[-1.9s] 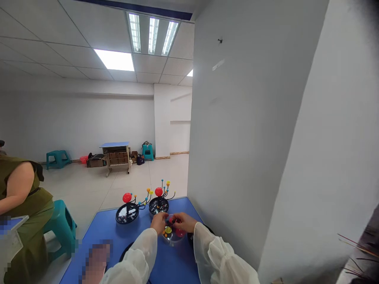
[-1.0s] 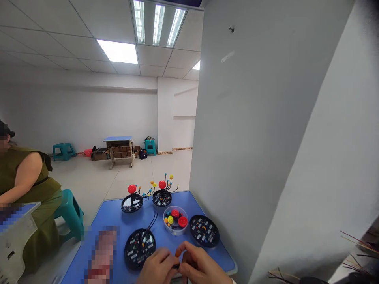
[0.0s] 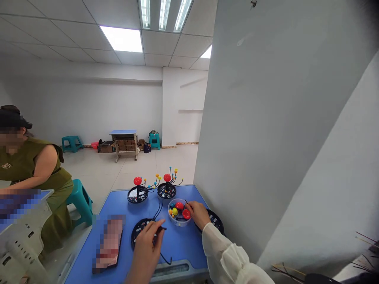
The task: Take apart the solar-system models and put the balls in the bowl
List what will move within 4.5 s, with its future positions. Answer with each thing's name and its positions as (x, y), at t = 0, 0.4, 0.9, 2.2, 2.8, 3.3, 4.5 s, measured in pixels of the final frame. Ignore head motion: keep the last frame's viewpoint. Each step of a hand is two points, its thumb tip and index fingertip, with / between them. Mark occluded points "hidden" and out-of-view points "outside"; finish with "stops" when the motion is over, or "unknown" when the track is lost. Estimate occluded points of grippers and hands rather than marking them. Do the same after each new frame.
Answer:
black round model base: (142, 233) (142, 233) (142, 233) (142, 233) (142, 233) (125, 254) (123, 260)
clear plastic bowl of balls: (179, 212) (179, 212) (179, 212) (179, 212) (175, 221) (172, 225) (174, 219)
curved black rod: (157, 211) (157, 211) (157, 211) (157, 211) (157, 211) (157, 211) (107, 258)
left hand: (235, 227)/(239, 222) (247, 210)/(247, 209) (246, 211)/(247, 211) (232, 221)/(241, 220) (220, 227)/(223, 219) (220, 230)/(222, 225) (228, 240)/(222, 218)

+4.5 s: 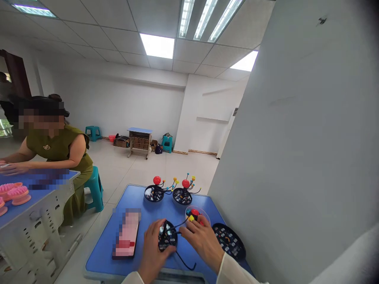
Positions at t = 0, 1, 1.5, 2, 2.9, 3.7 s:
black round model base: (167, 236) (174, 221) (174, 221) (174, 221) (174, 221) (165, 234)
curved black rod: (179, 232) hidden hidden outside (199, 210) hidden

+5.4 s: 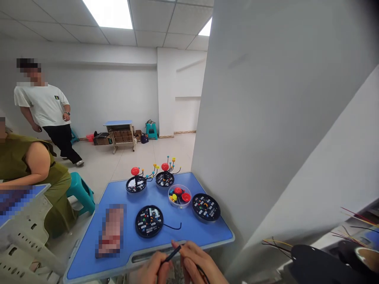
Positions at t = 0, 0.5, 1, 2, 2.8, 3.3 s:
black round model base: (149, 221) (149, 221) (149, 221) (140, 239) (142, 239) (144, 239)
curved black rod: hidden (178, 193) (173, 199) hidden hidden hidden
long curved black rod: (172, 227) (172, 227) (172, 227) (172, 227) (143, 228) (141, 227)

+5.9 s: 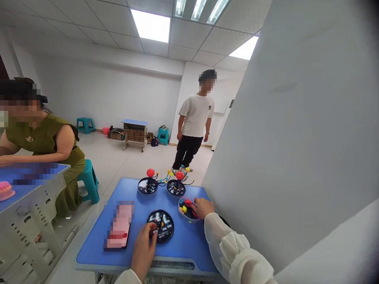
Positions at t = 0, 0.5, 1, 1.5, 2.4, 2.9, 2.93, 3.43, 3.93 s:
black round model base: (160, 226) (159, 224) (168, 218) (163, 237) (195, 219) (193, 207) (193, 207) (193, 203) (193, 202)
left hand: (229, 230)/(230, 227) (233, 226)/(235, 219) (236, 227)/(240, 219) (239, 229)/(242, 218) (264, 248)/(253, 209) (261, 223)/(249, 194) (260, 222)/(249, 194) (262, 221)/(251, 197) (263, 219)/(252, 197)

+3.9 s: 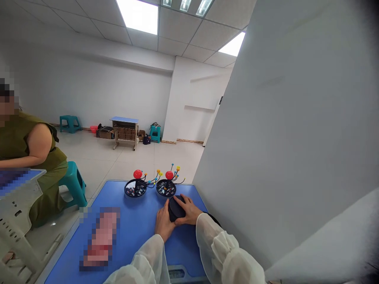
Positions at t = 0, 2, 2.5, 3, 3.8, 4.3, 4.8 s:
black round model base: (176, 209) (191, 203) (192, 205) (193, 206) (189, 210) (182, 213) (182, 213)
solar-system model with red sun: (166, 185) (166, 185) (166, 185) (166, 185) (166, 185) (145, 203) (134, 235)
left hand: (254, 220)/(242, 198) (245, 215)/(239, 198) (246, 215)/(241, 199) (246, 215)/(242, 199) (244, 215)/(242, 201) (235, 209)/(234, 198) (222, 249)/(219, 223)
right hand: (249, 226)/(247, 195) (269, 190)/(273, 183) unknown

